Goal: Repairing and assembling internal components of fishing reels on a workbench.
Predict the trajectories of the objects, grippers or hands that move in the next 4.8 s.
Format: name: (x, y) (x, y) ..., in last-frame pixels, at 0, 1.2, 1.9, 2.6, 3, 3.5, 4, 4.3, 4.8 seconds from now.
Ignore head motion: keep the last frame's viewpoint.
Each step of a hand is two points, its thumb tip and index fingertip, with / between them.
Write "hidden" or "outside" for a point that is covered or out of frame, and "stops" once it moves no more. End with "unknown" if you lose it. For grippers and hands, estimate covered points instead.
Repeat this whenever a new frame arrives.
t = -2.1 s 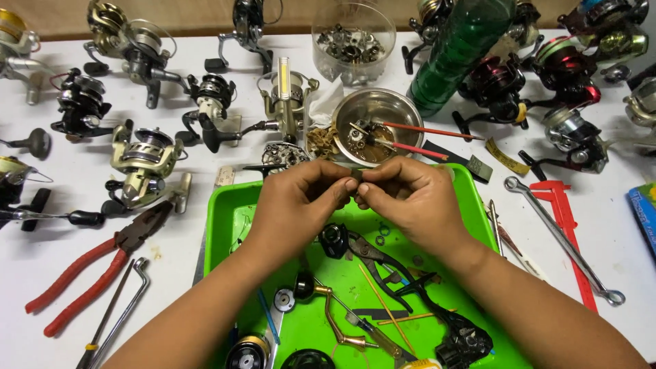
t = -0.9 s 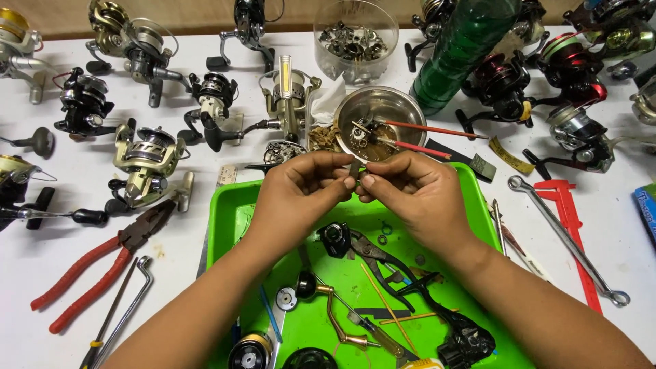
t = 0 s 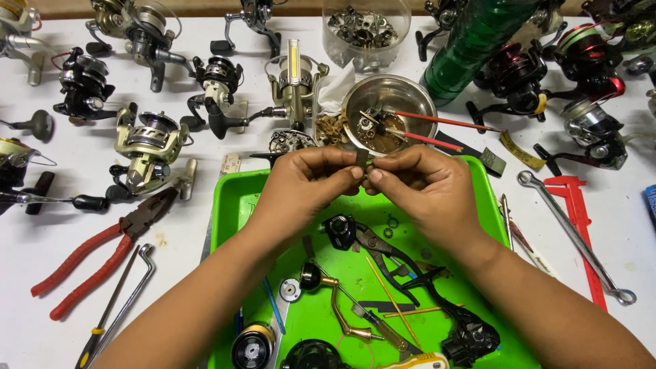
small dark sandpaper strip: (361, 160) (360, 169) (359, 159) (365, 157) (359, 159) (369, 166) (371, 170) (369, 175) (367, 164)
small steel sleeve ring: (368, 169) (368, 170) (368, 168) (379, 159) (379, 163) hidden hidden hidden (373, 175)
left hand: (361, 174)/(363, 161) (360, 176)/(365, 160) (361, 177)/(364, 165) (354, 171)/(357, 161) (357, 171)/(358, 165) (364, 182)/(365, 173) (371, 184)/(373, 180) (364, 190)/(367, 183) (366, 181)/(368, 182)
right hand: (371, 181)/(376, 170) (375, 178)/(379, 168) (374, 181)/(379, 172) (384, 167)/(387, 156) (384, 164)/(380, 148) (377, 174)/(376, 161) (373, 176)/(365, 167) (377, 175)/(373, 166) (376, 182)/(374, 171)

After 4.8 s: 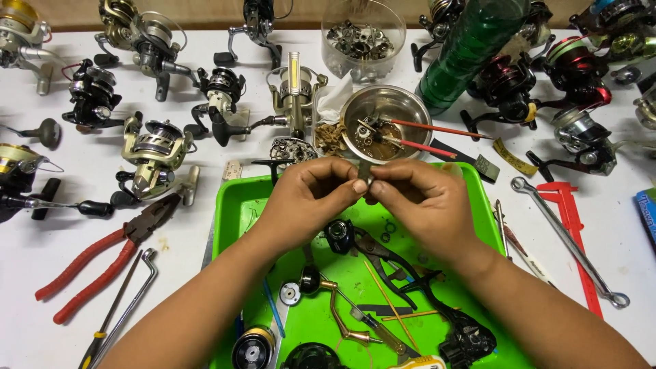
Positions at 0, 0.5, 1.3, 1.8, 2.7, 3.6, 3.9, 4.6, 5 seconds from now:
small dark sandpaper strip: (364, 171) (348, 158) (361, 167) (351, 157) hidden (371, 283) stops
small steel sleeve ring: (370, 181) (382, 172) (376, 176) (390, 171) (398, 159) hidden hidden (373, 224) (373, 224)
left hand: (363, 186)/(364, 187) (351, 171)/(349, 171) (359, 179)/(360, 176) (348, 169)/(349, 168) (374, 262)/(377, 260) (327, 151)/(328, 119) (317, 143)/(323, 116) (310, 142)/(318, 130) (312, 143)/(320, 130)
right hand: (373, 188)/(370, 177) (383, 175)/(378, 157) (382, 179)/(388, 148) (397, 179)/(387, 157) (401, 157)/(402, 148) (381, 220)/(361, 212) (394, 228)/(369, 222) (384, 135)/(380, 128) (376, 144)/(372, 135)

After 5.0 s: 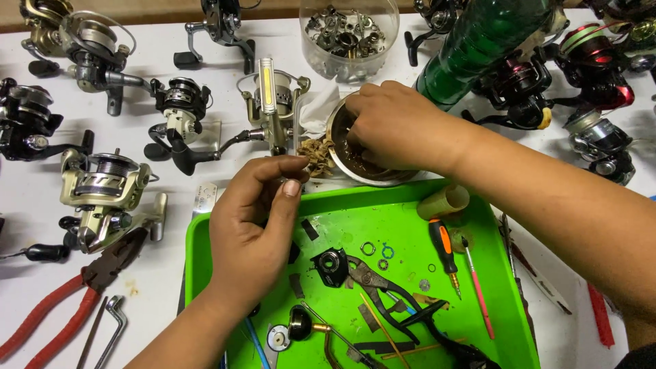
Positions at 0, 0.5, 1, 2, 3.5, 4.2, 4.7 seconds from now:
small beige bearing cage: hidden hidden (378, 176) (395, 239) (382, 232) hidden hidden
left hand: (292, 184)/(301, 165) (295, 182)/(304, 162) (352, 200)/(362, 169) (383, 244)/(389, 198) (386, 241)/(389, 220) (360, 239)/(384, 223) (376, 236)/(384, 232)
right hand: (368, 156)/(364, 145) (377, 148)/(368, 137) (393, 177)/(376, 164) (409, 252)/(391, 227) (419, 243)/(412, 228) (441, 263)/(431, 250) (446, 263)/(435, 249)

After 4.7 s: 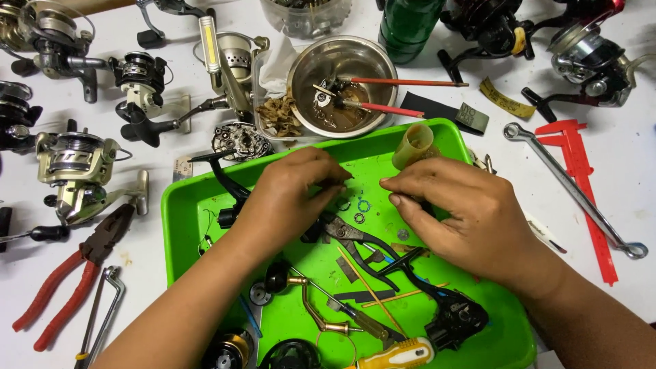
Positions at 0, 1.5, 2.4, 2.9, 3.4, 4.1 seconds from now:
left hand: (341, 187)/(346, 181) (335, 189)/(337, 116) (337, 192)/(332, 119) (337, 192)/(333, 122) (333, 190)/(340, 151) (335, 197)/(339, 128)
right hand: (396, 198)/(384, 185) (373, 211)/(339, 182) (380, 210)/(352, 191) (378, 206)/(357, 191) (370, 209)/(346, 181) (369, 208)/(343, 171)

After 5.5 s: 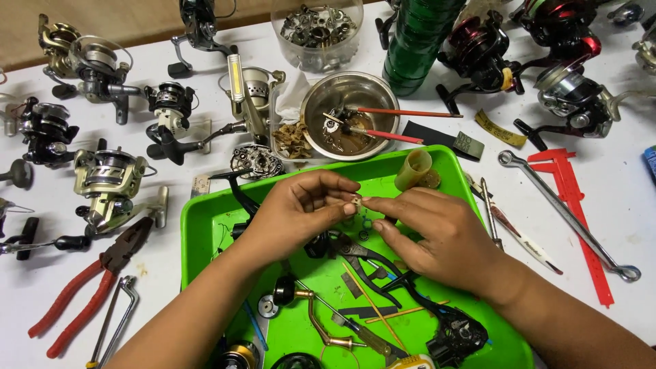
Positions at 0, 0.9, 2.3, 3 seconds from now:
small beige bearing cage: (356, 202) (366, 224) (354, 195) (310, 176)
left hand: (352, 212)/(356, 189) (359, 226)/(366, 180) (355, 207)/(350, 188) (312, 191)/(314, 164)
right hand: (375, 225)/(362, 203) (372, 229)/(371, 219) (383, 217)/(381, 194) (396, 221)/(390, 200)

